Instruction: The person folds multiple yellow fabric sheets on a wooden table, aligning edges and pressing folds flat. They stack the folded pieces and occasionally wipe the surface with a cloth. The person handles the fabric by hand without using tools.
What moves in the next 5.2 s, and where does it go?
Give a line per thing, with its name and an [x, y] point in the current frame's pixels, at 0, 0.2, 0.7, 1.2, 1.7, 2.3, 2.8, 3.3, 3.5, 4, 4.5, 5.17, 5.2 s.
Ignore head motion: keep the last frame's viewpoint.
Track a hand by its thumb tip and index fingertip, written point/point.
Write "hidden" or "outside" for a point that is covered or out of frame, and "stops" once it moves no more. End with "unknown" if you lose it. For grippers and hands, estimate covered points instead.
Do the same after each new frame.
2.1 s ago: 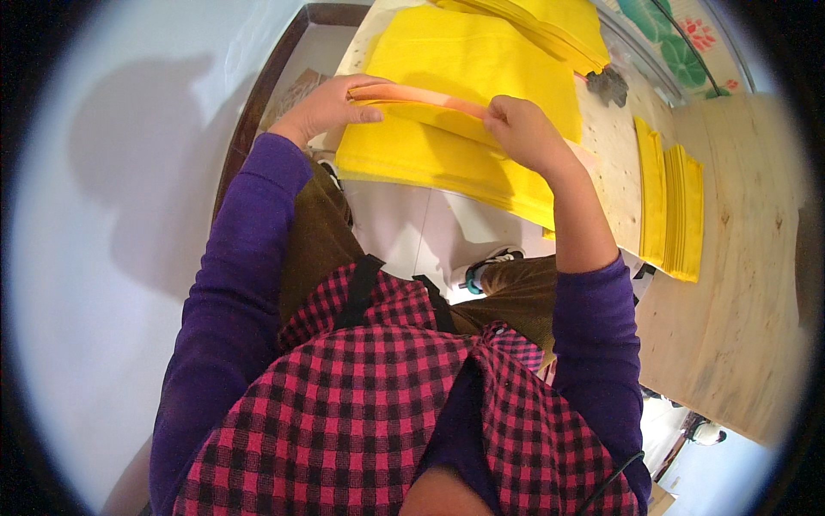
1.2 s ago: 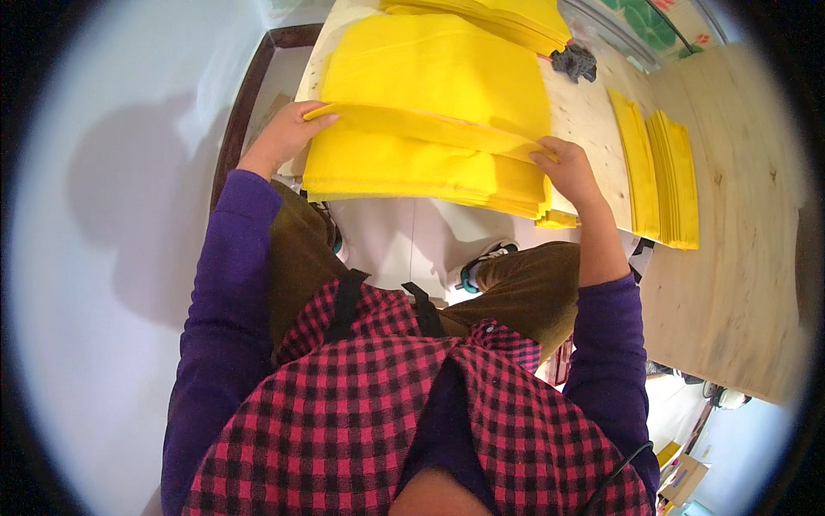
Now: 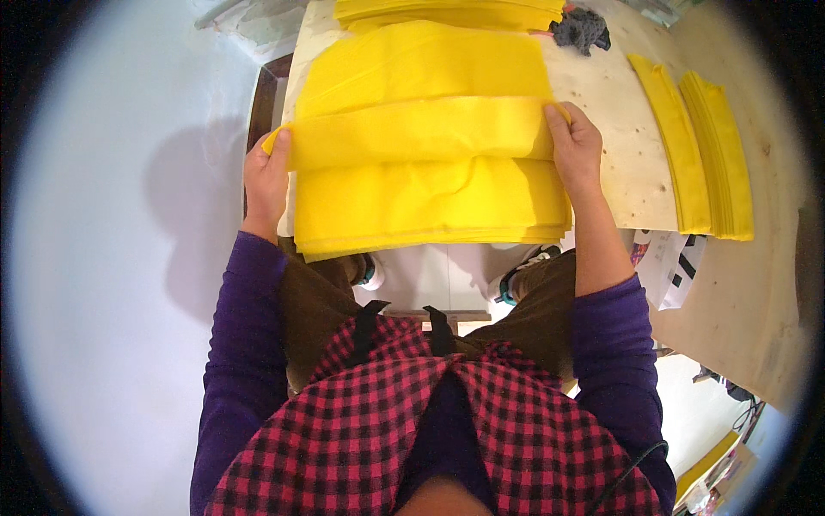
bundle of yellow fabric sheets: [420, 103] [420, 99] [423, 102] [417, 101] [419, 100] [421, 100] [425, 100] [428, 95] [436, 95] [433, 91] [429, 96] [424, 90] [425, 90]
left hand: [285, 132]/[299, 129] [287, 117]/[294, 117] [301, 117]/[302, 119] [291, 121]/[296, 122] [293, 126]/[292, 117] [290, 128]/[293, 121] [303, 123]/[300, 114] [312, 123]/[307, 112] [315, 123]/[312, 111] [316, 122]/[315, 107] [318, 119]/[313, 102] [484, 146]/[480, 109] [480, 144]/[473, 106]
right hand: [547, 106]/[545, 109] [546, 100]/[544, 106] [542, 107]/[545, 109] [547, 108]/[549, 112] [552, 104]/[553, 103] [554, 105]/[555, 103] [546, 102]/[550, 99] [550, 108]/[560, 97] [579, 108]/[590, 96] [349, 155]/[370, 107] unknown

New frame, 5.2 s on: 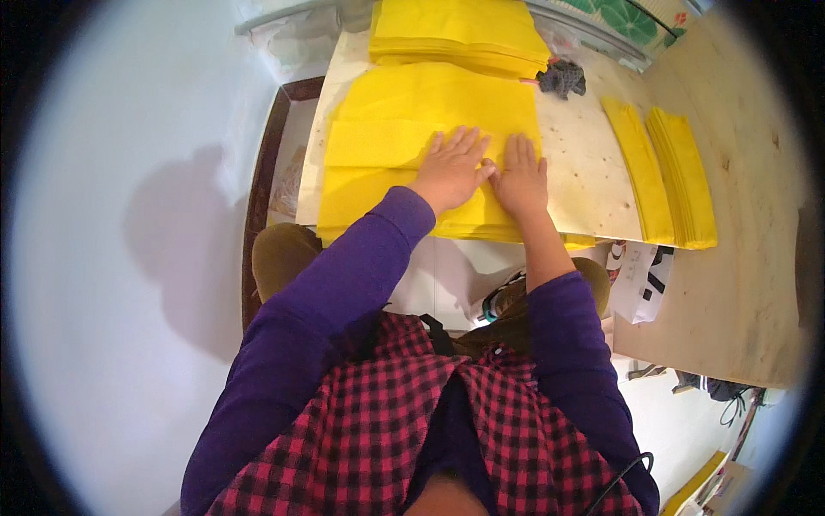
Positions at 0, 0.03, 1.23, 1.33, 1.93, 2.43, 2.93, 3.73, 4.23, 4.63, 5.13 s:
bundle of yellow fabric sheets: [433, 120] [434, 120] [437, 126] [439, 124] [434, 121] [436, 122] [433, 120] [433, 136] [432, 138] [434, 137] [430, 132]
right hand: [487, 161]/[516, 136] [487, 161]/[516, 136] [482, 166]/[509, 138] [488, 166]/[514, 139] [487, 165]/[513, 138] [527, 189]/[517, 191] [537, 165]/[529, 173] [539, 147]/[542, 157] [527, 124]/[528, 123] [532, 123]/[531, 117] [535, 122]/[533, 117]

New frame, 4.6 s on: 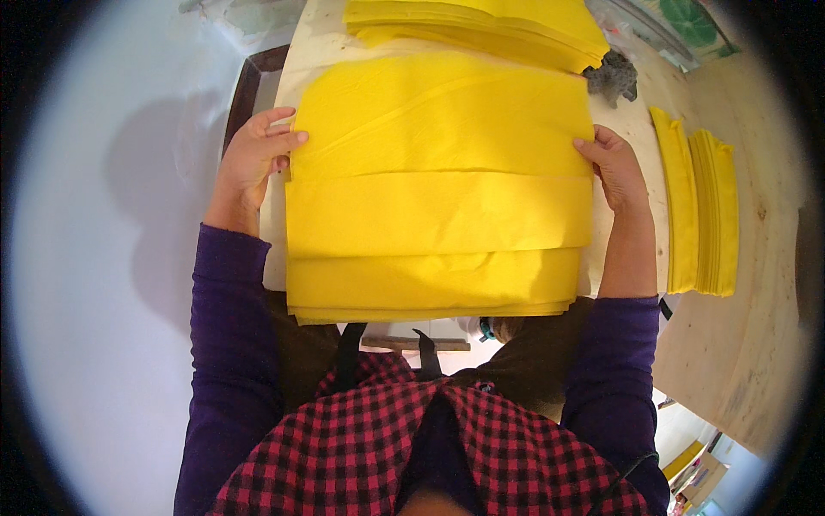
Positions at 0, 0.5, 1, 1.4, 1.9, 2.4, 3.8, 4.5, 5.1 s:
bundle of yellow fabric sheets: [441, 152] [435, 145] [437, 145] [436, 154] [439, 170] [439, 175] [433, 173] stops
left hand: [302, 132]/[293, 113] [295, 120]/[301, 102] [308, 118]/[312, 109] [301, 125]/[302, 110] [292, 130]/[303, 123] [284, 146]/[302, 133] [299, 146]/[315, 143] [266, 133]/[289, 110] [385, 162]/[350, 121]
right hand: [575, 139]/[571, 127] [578, 137]/[574, 126] [579, 134]/[575, 122] [576, 138]/[572, 123] [578, 144]/[575, 135] [573, 145]/[572, 138] [429, 134]/[441, 96] unknown

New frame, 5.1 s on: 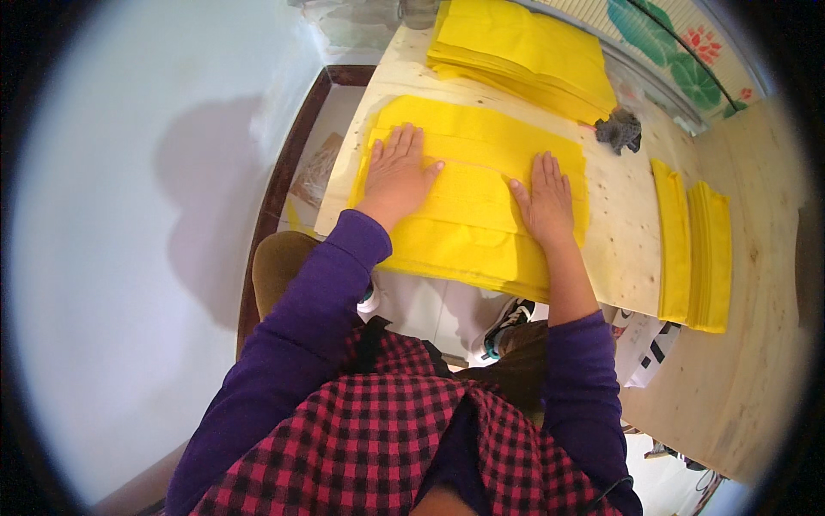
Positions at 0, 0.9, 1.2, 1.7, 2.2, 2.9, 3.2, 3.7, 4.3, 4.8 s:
bundle of yellow fabric sheets: [469, 181] [479, 184] [474, 186] [481, 184] [474, 182] [473, 184] [479, 183] [472, 184] [477, 179] [528, 95]
left hand: [438, 163]/[417, 129] [436, 168]/[418, 138] [436, 168]/[416, 139] [479, 178]/[460, 138] [441, 167]/[411, 132] [435, 170]/[405, 133] [439, 168]/[407, 132] [442, 165]/[409, 131] [432, 163]/[405, 120] [427, 153]/[415, 102]
right hand: [511, 182]/[541, 156] [448, 161]/[486, 134] [480, 171]/[521, 151] [525, 182]/[567, 171] [527, 182]/[568, 172] [520, 178]/[558, 163] [553, 187]/[587, 179] [488, 156]/[494, 138] [493, 150]/[501, 134] [607, 131]/[602, 112]

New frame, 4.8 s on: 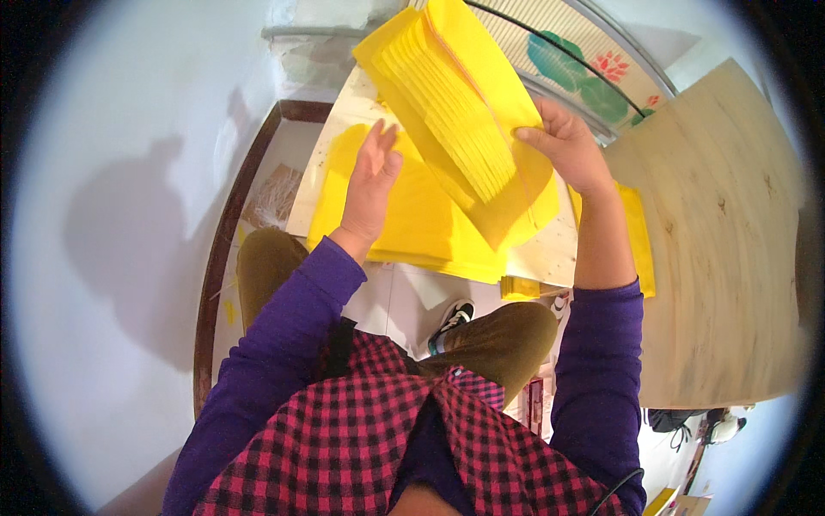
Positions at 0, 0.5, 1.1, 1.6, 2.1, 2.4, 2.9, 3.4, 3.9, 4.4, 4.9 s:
bundle of yellow fabric sheets: [459, 119] [500, 209] [540, 246] [589, 241] [579, 235] [573, 238] [570, 238] [590, 240] [590, 231] stops
left hand: [396, 152]/[382, 123] [463, 146]/[482, 138] [523, 166]/[532, 164] [582, 168]/[588, 171] [577, 169]/[580, 173] [574, 169]/[576, 172] [566, 165]/[566, 165] [582, 179]/[586, 165] [580, 184]/[586, 171] [428, 134]/[434, 113] [319, 196]/[321, 185]
right hand: [512, 132]/[509, 122] [558, 223]/[553, 211] [583, 331]/[577, 322] [620, 313]/[621, 308] [610, 288]/[614, 287] [606, 289]/[608, 287] [604, 289]/[605, 288] [603, 291]/[605, 288] [612, 299]/[611, 296] [591, 253]/[583, 262] [499, 226]/[500, 216]

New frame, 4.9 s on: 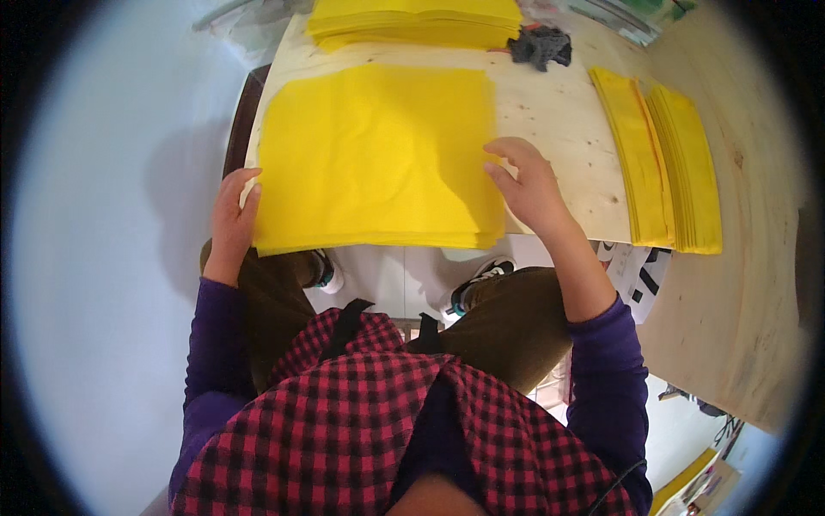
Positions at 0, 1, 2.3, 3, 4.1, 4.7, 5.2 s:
yellow fabric sheets: [379, 155] [376, 146] [375, 147] [375, 142] [371, 136] [380, 134] [385, 134]
left hand: [254, 186]/[256, 172] [294, 116]/[298, 108] [287, 167]/[292, 156] [284, 164]/[290, 154] [284, 172]/[291, 160] [286, 184]/[291, 159] [284, 185]/[289, 161]
right hand: [489, 166]/[492, 151] [470, 117]/[477, 107] [470, 161]/[476, 147] [472, 162]/[479, 142] [469, 170]/[477, 155] [521, 158]/[522, 141] [496, 173]/[494, 154]

